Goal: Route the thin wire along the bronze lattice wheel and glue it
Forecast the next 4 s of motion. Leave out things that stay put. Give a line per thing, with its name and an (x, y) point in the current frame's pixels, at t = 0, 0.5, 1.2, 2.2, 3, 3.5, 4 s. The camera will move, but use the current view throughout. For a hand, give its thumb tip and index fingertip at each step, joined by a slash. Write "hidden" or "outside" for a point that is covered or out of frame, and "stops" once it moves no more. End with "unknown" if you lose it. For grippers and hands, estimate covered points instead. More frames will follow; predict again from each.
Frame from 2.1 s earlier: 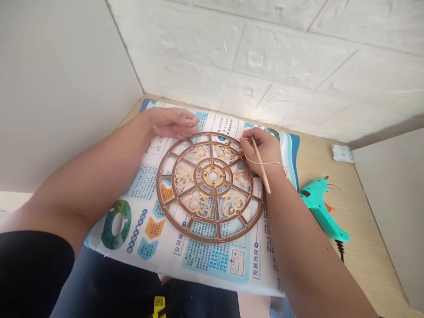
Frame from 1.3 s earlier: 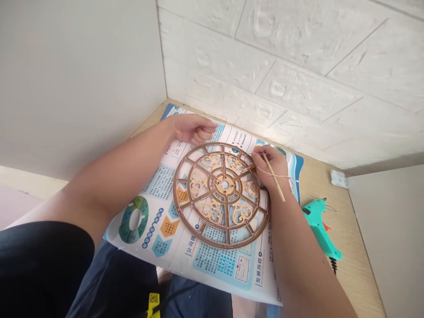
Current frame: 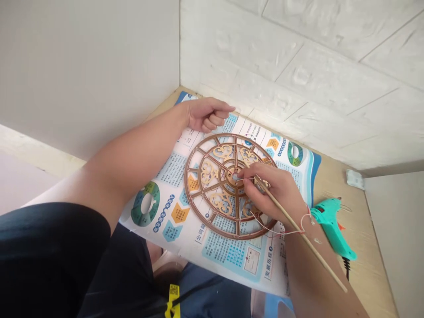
bronze lattice wheel: (234, 179) (234, 179) (234, 179) (234, 179) (228, 177) (243, 165) (248, 143)
thin wooden stick: (299, 231) (301, 230) (298, 224) (302, 228) (293, 232) (281, 220) (287, 209)
thin pale wire: (285, 232) (301, 216) (302, 214) (305, 215) (300, 218) (294, 208) (299, 202)
left hand: (238, 110)/(212, 110) (246, 113)/(214, 109) (249, 139)/(230, 140) (238, 202)/(230, 195) (231, 132)/(208, 133) (225, 98)/(229, 114) (239, 99)/(242, 104)
right hand: (247, 179)/(243, 183) (253, 184)/(250, 189) (252, 195)/(249, 197) (251, 202)/(242, 201) (247, 201)/(244, 205) (254, 183)/(252, 187) (269, 164)/(267, 168)

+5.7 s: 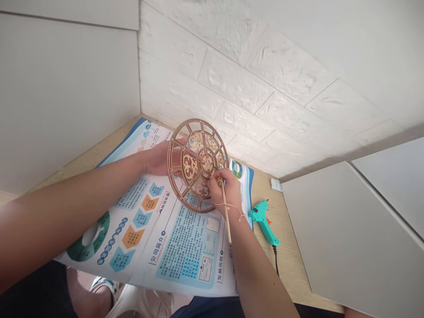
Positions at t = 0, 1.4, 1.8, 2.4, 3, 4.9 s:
bronze lattice wheel: (201, 164) (199, 165) (199, 167) (199, 166) (197, 166) (184, 151)
thin wooden stick: (226, 211) (234, 209) (232, 210) (234, 211) (232, 214) outside
thin pale wire: (229, 205) (235, 204) (234, 204) (234, 204) (233, 206) (243, 249)
right hand: (213, 178)/(214, 182) (212, 182)/(214, 184) (212, 184)/(214, 186) (212, 182)/(214, 185) (210, 182)/(212, 186) (246, 243)/(234, 231)

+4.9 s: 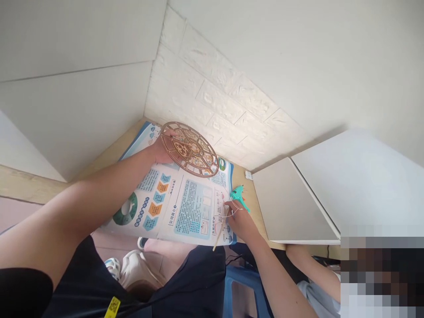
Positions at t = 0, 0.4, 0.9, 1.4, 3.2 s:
bronze lattice wheel: (189, 149) (190, 145) (190, 150) (191, 154) (189, 158)
thin wooden stick: (221, 231) (224, 257) (253, 186) (220, 179) (220, 179)
thin pale wire: (229, 214) (222, 226) (219, 215) (215, 203) (213, 207)
left hand: (181, 134)/(196, 144) (178, 131)/(194, 138) (181, 131)/(196, 145) (185, 132)/(198, 151) (189, 135)/(198, 157)
right hand: (230, 210)/(222, 204) (237, 233)/(231, 232) (249, 194)/(250, 205) (235, 188)/(234, 187) (239, 201)/(241, 192)

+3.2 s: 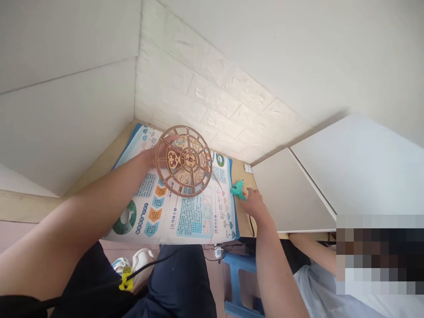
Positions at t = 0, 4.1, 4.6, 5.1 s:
teal hot glue gun: (238, 190) (217, 175) (223, 172) (243, 178)
thin pale wire: (213, 208) hidden (206, 198) (209, 207)
right hand: (240, 197)/(241, 188) (212, 177)/(215, 187) (221, 172)/(217, 182) (238, 181)/(239, 181)

